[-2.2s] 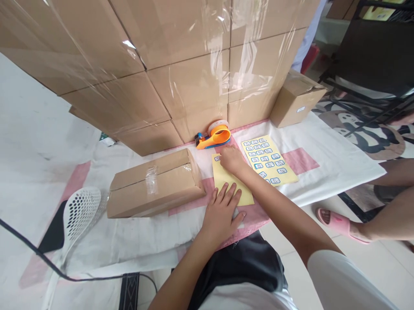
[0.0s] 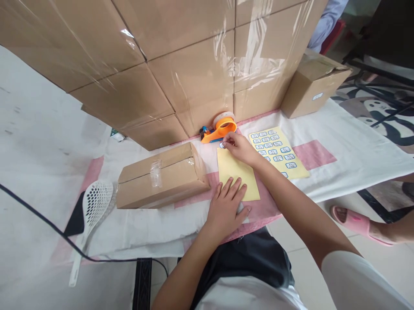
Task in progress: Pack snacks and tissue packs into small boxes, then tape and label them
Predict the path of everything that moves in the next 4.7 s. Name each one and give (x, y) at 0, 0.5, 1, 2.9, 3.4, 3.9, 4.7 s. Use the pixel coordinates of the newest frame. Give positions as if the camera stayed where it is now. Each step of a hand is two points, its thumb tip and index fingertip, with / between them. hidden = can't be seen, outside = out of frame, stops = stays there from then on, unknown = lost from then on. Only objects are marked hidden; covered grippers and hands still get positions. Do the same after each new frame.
small cardboard box: (162, 177) (162, 177) (163, 175) (316, 89) (307, 92) stops
small cardboard box: (91, 112) (91, 112) (91, 112) (91, 112) (73, 110) (53, 107) (143, 174)
blue-edged label sticker: (223, 145) (204, 167) hidden hidden (315, 105) stops
blue-edged label sticker: hidden hidden hidden (103, 125) (75, 125) (41, 126) hidden
left hand: (247, 206)/(247, 187) (250, 207)/(248, 187) (128, 192)/(133, 180) (135, 210)/(140, 203) unknown
right hand: (224, 144)/(222, 145) (204, 169)/(201, 167) (204, 182)/(194, 173) (290, 112)/(352, 84) (294, 161)/(302, 147) (215, 201)/(204, 201) unknown

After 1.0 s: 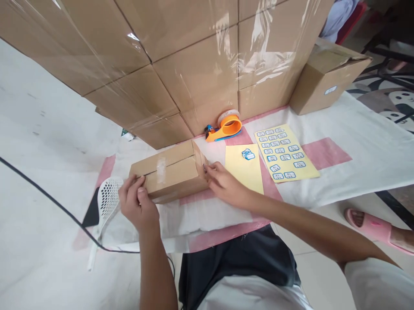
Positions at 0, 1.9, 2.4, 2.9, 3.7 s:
small cardboard box: (168, 173) (328, 81) (318, 85) stops
small cardboard box: (103, 114) (103, 114) (88, 113) (71, 111) (152, 171)
blue-edged label sticker: hidden (112, 126) (88, 127) (60, 128) hidden
left hand: (136, 189)/(140, 177) (143, 206)/(147, 200) unknown
right hand: (208, 180)/(198, 171) (299, 107)/(371, 73) (302, 160)/(311, 145) (218, 199)/(207, 198) unknown

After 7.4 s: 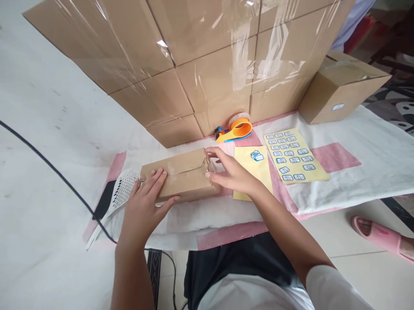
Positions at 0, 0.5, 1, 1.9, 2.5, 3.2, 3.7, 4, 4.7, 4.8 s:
small cardboard box: (180, 176) (182, 177) (182, 177) (170, 179) (170, 179) (170, 179) (170, 179) (170, 179) (179, 182) (179, 181)
orange tape dispenser: (236, 129) (234, 129) (225, 133) (251, 143) (257, 144) (255, 159) (237, 131) stops
strip of clear tape: hidden hidden hidden hidden hidden (241, 185) (231, 188) (222, 190) (171, 171) (172, 171)
left hand: (177, 195)/(170, 171) (187, 193)/(177, 171) (189, 190)/(175, 171) (241, 181)/(240, 182) (238, 186)/(230, 163) (245, 191)/(230, 196) (230, 196)/(218, 201) (222, 198)/(209, 204) (175, 189)/(168, 170) (175, 190)/(173, 173)
right hand: (205, 177)/(201, 155) (248, 126)/(250, 117) (223, 133)/(223, 134) (252, 170)/(245, 172) (263, 154)/(257, 160) (265, 141)/(266, 158) (235, 139)/(235, 145) (227, 196)/(230, 204) (174, 166)/(173, 172) (176, 167)/(173, 172)

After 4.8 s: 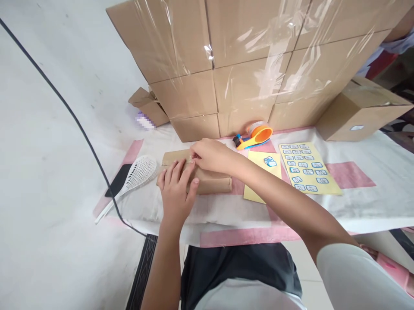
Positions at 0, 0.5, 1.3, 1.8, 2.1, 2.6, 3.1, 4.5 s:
right hand: (198, 158)/(195, 162) (208, 140)/(218, 140) (232, 175)/(231, 176) (232, 172)/(230, 171) (233, 168)/(229, 171) (233, 169)/(232, 172) (229, 172)/(227, 173) (233, 173)/(230, 175)

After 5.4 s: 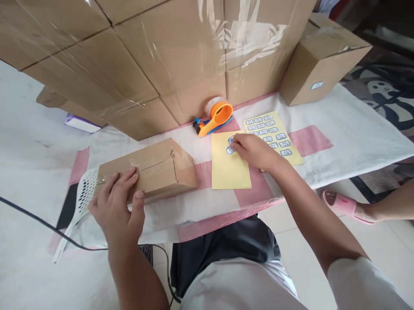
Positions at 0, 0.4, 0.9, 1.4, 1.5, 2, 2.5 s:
blue-edged label sticker: (230, 150) (225, 140) stops
blue-edged label sticker: hidden hidden hidden hidden hidden (298, 104) (188, 165)
right hand: (233, 144)/(234, 151) (228, 133)/(229, 139) (226, 135)/(227, 132) (276, 133)/(276, 125) (273, 128)/(271, 130) (294, 112)/(286, 110) (195, 171)/(186, 170)

